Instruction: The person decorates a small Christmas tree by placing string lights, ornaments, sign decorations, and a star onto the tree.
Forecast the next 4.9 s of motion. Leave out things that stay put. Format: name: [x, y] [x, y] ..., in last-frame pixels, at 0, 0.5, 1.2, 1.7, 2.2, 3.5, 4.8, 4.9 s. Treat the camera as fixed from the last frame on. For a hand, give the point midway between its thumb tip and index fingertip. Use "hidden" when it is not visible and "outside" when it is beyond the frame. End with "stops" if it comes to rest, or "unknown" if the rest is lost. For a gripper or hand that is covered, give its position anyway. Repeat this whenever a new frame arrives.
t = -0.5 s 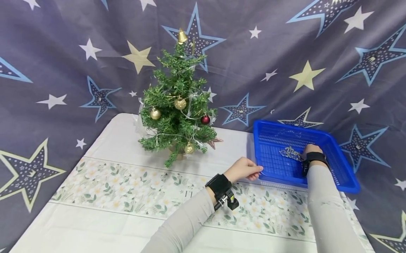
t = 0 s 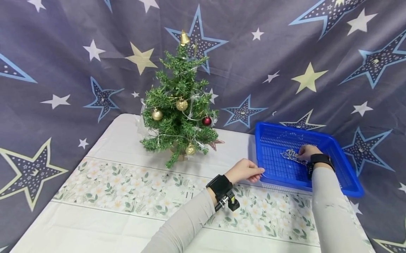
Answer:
Merry Christmas sign: [295, 156] [295, 156] [291, 136] [252, 141] [210, 150] [173, 114] [175, 118] [175, 118]
left hand: [254, 173] [254, 172] [251, 172] [218, 140] [189, 151] [147, 115] stops
right hand: [291, 157] [290, 156] [289, 134] [252, 137] [209, 144] [189, 122] stops

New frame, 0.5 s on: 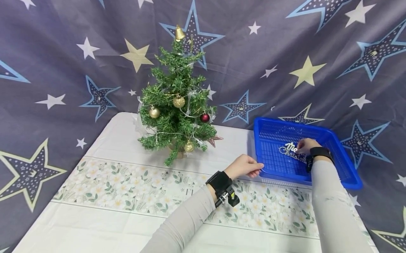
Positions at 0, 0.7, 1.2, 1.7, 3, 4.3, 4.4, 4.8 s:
Merry Christmas sign: [294, 151] [290, 131] [250, 137] [208, 148] [170, 112] [172, 116] [173, 116] [171, 107]
left hand: [253, 168] [250, 168] [216, 137] [188, 149] [144, 114] [145, 115] [145, 115] [144, 107]
right hand: [289, 151] [287, 129] [250, 133] [208, 141] [187, 119] [186, 122] [187, 122] [189, 114]

